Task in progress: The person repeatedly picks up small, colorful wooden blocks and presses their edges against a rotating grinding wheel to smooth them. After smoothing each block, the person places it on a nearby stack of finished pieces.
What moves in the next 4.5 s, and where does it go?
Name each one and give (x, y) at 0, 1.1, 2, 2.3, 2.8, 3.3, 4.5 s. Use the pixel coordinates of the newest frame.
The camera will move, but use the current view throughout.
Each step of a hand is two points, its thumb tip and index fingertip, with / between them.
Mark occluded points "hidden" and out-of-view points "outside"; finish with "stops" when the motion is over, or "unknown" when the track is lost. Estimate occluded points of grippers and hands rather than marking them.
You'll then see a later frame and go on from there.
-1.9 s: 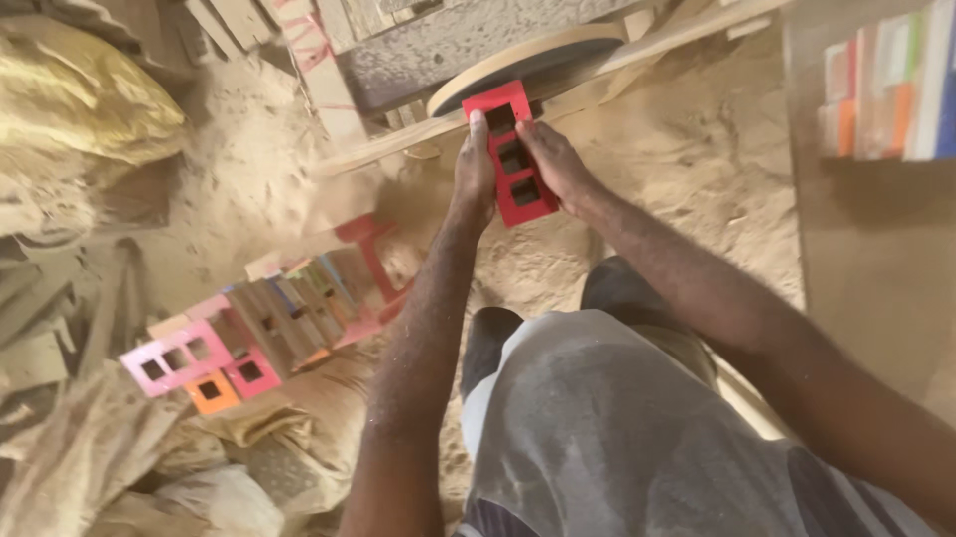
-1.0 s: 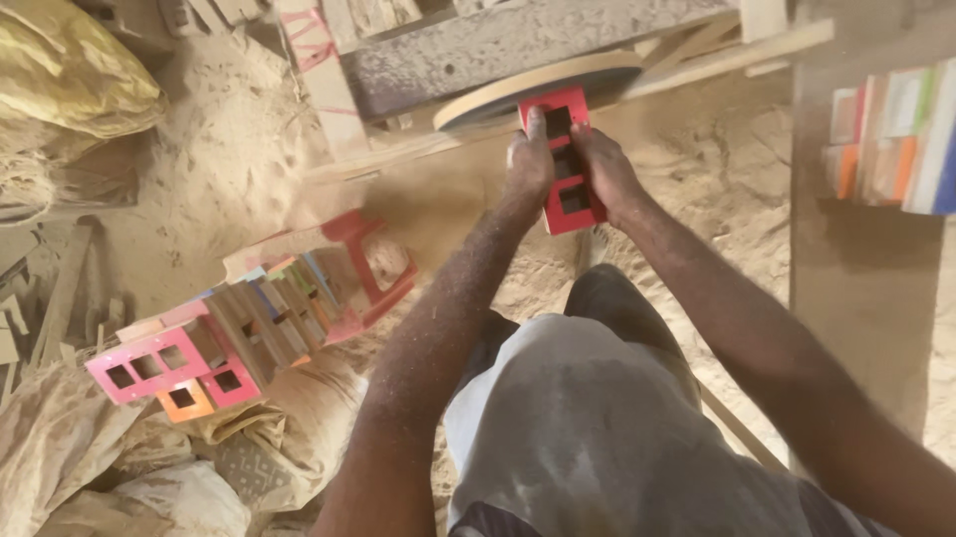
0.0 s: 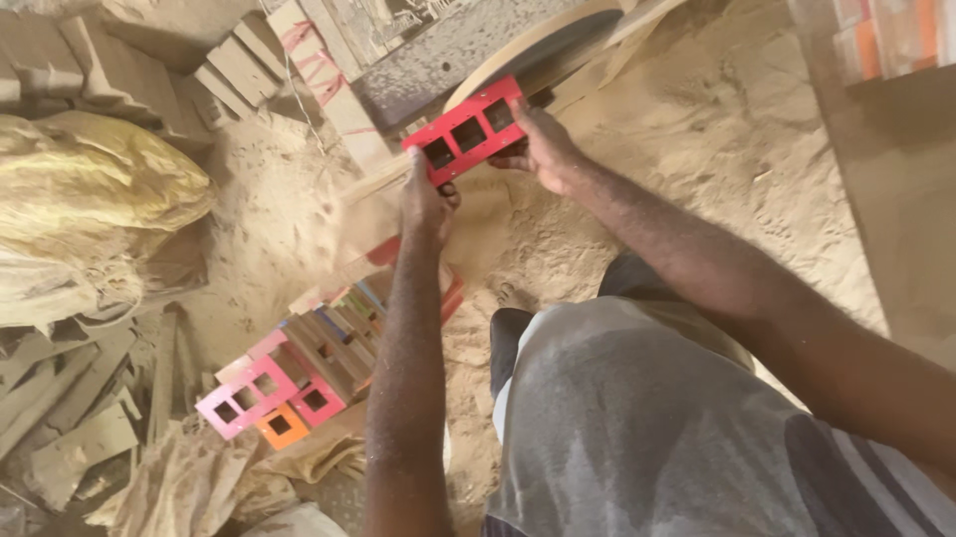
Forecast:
red wooden block with three square holes: (468, 133) (612, 43) (457, 137) (516, 100) (673, 37) (577, 123) outside
left hand: (411, 144)/(438, 157) (549, 64)/(578, 93) (405, 146)/(438, 156) (466, 113)/(502, 136) (614, 86)/(608, 82) (542, 180)/(494, 147) (662, 58)/(655, 76)
right hand: (515, 92)/(492, 105) (681, 14)/(643, 30) (508, 100)/(485, 109) (576, 60)/(549, 75) (749, 4)/(684, 30) (627, 78)/(616, 84) outside

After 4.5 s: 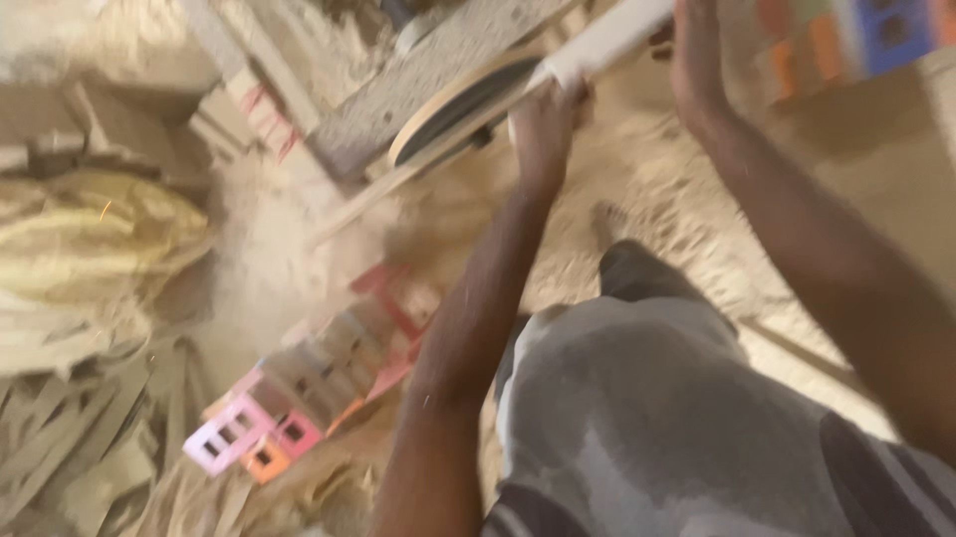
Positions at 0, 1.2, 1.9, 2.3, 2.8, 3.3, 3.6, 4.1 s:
red wooden block with three square holes: (609, 36) outside hidden hidden hidden outside stops
red wooden block with three square holes: (227, 434) (227, 434) (227, 434) (222, 428) (365, 336) (514, 170) (451, 143) (422, 165)
left hand: (581, 95)/(580, 111) (484, 326)/(470, 314) (339, 367)/(309, 358) (266, 416)/(214, 393) (353, 335)/(340, 314) (463, 193)/(475, 190) (402, 165)/(426, 171) (378, 174)/(404, 185)
right hand: outside (937, 40)/outside (608, 260)/(603, 254) (595, 289)/(593, 269) (488, 326)/(470, 270) (568, 143)/(554, 133) (496, 109)/(482, 126) (464, 127)/(453, 134)

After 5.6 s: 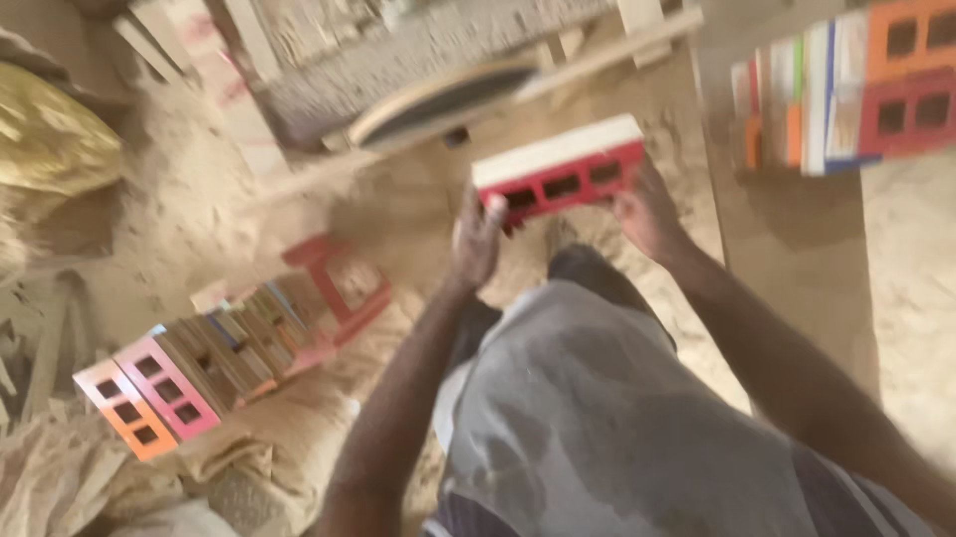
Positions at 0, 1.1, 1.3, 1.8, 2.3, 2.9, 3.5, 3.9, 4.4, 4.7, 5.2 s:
red wooden block with three square holes: (559, 175) (466, 128) (512, 110) (457, 194) (429, 185) (499, 161) (411, 156) (386, 162) (429, 145) (460, 131) (528, 174)
left hand: (494, 189)/(498, 170) (417, 125)/(446, 155) (461, 114)/(477, 123) (423, 157)/(451, 156) (397, 137)/(427, 154) (483, 120)/(489, 138) (355, 166)/(383, 173) (332, 159)/(366, 171) (384, 137)/(416, 160) (412, 126)/(439, 150) (464, 187)/(478, 177)
right hand: (628, 171)/(608, 131) (527, 100)/(500, 106) (574, 88)/(561, 100) (471, 166)/(459, 172) (446, 151)/(434, 156) (518, 125)/(513, 131) (470, 133)/(453, 135) (444, 131)/(428, 139) (488, 109)/(468, 117) (521, 96)/(498, 105) (599, 159)/(577, 132)

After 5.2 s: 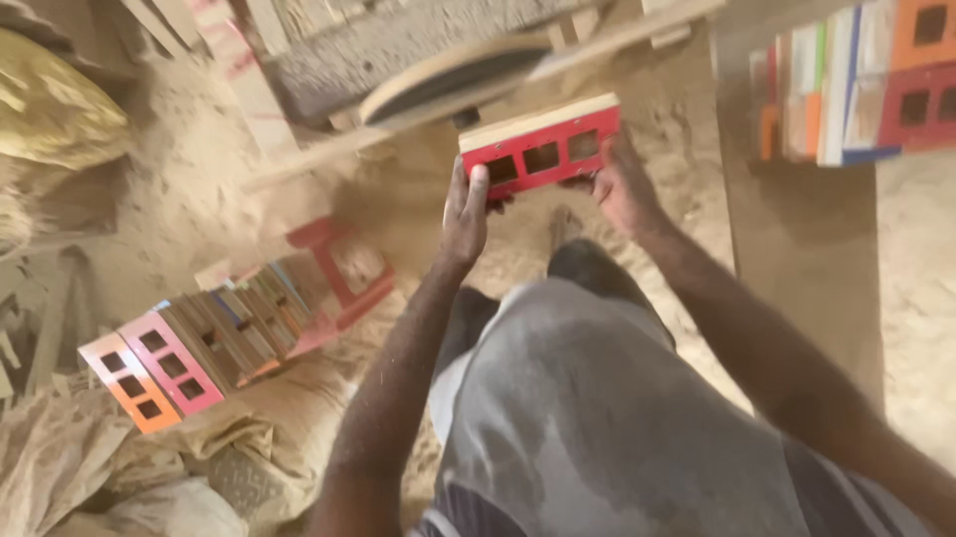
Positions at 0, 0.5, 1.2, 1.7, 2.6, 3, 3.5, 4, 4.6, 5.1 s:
red wooden block with three square holes: (541, 151) (362, 148) (544, 96) (465, 164) (481, 150) (553, 149) (523, 191) (385, 119) (558, 61) (643, 217)
left hand: (475, 163)/(489, 155) (303, 151)/(339, 163) (491, 104)/(497, 123) (424, 132)/(454, 127) (442, 100)/(463, 123) (507, 122)/(532, 113) (489, 240)/(449, 190) (333, 135)/(350, 145) (501, 77)/(507, 95) (555, 247)/(555, 232)
right hand: (614, 139)/(590, 111) (409, 121)/(402, 119) (589, 79)/(605, 56) (474, 133)/(466, 144) (485, 107)/(473, 121) (588, 117)/(554, 122) (566, 169)/(570, 172) (422, 96)/(457, 73) (604, 27)/(602, 42) (711, 198)/(630, 174)

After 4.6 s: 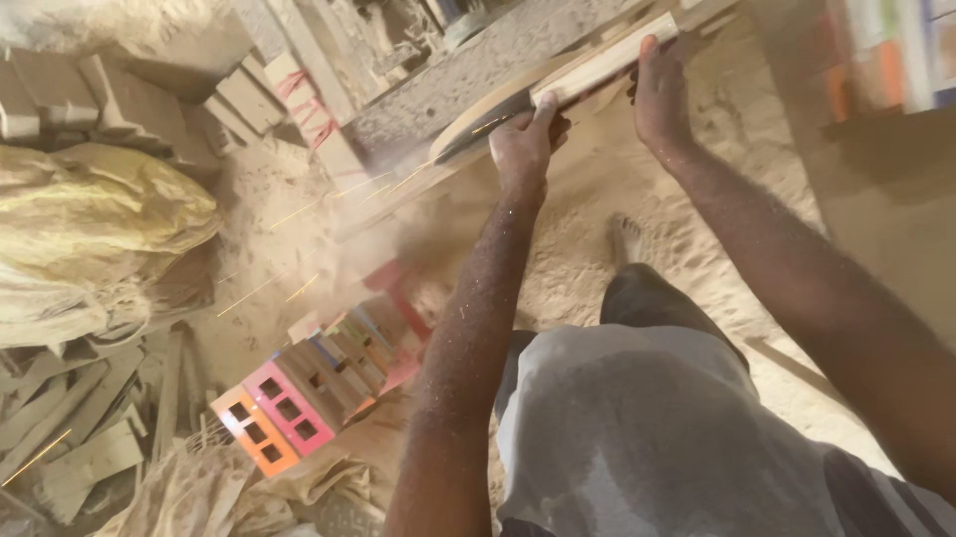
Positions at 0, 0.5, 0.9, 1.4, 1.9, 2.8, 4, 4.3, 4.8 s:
red wooden block with three square holes: (603, 66) (720, 193) (642, 275) outside outside hidden hidden hidden hidden
red wooden block with three square holes: (287, 407) (287, 407) (287, 407) (287, 407) (286, 400) (285, 389) (514, 179) (505, 181) (533, 170)
left hand: (552, 92)/(558, 107) (633, 239)/(629, 225) (661, 328)/(627, 231) (595, 295)/(576, 246) (517, 324)/(495, 298) (320, 390)/(294, 399) (472, 151)/(500, 144) (459, 149)/(490, 151) (490, 138)/(507, 155)
right hand: (645, 24)/(642, 40) (792, 159)/(697, 154) (644, 324)/(655, 235) outside outside (616, 303)/(624, 276) (517, 145)/(511, 156) (502, 146)/(491, 154) (532, 132)/(519, 144)

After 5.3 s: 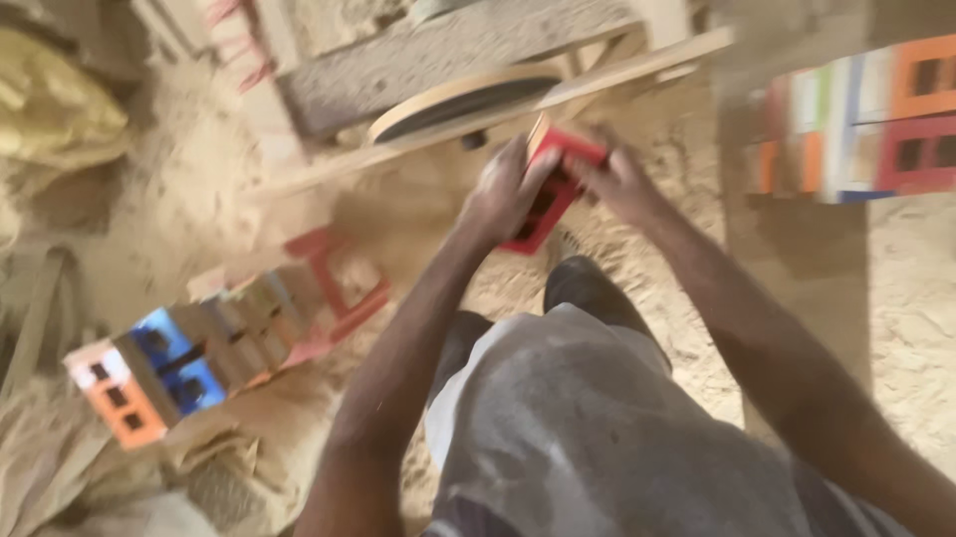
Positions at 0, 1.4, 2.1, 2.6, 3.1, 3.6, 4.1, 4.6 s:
red wooden block with three square holes: (550, 186) (461, 141) (537, 221) (427, 191) (483, 175) (548, 201) (392, 168) (424, 157)
left hand: (545, 153)/(531, 137) (412, 134)/(441, 157) (512, 181)/(513, 172) (399, 139)/(434, 149) (457, 125)/(478, 149) (523, 202)/(493, 163) (344, 157)/(378, 173) (378, 148)/(416, 166)
right hand: (569, 154)/(565, 136) (527, 114)/(501, 121) (547, 199)/(537, 188) (446, 152)/(440, 157) (498, 135)/(488, 148) (594, 172)/(580, 164) (458, 135)/(441, 139) (491, 129)/(472, 132)

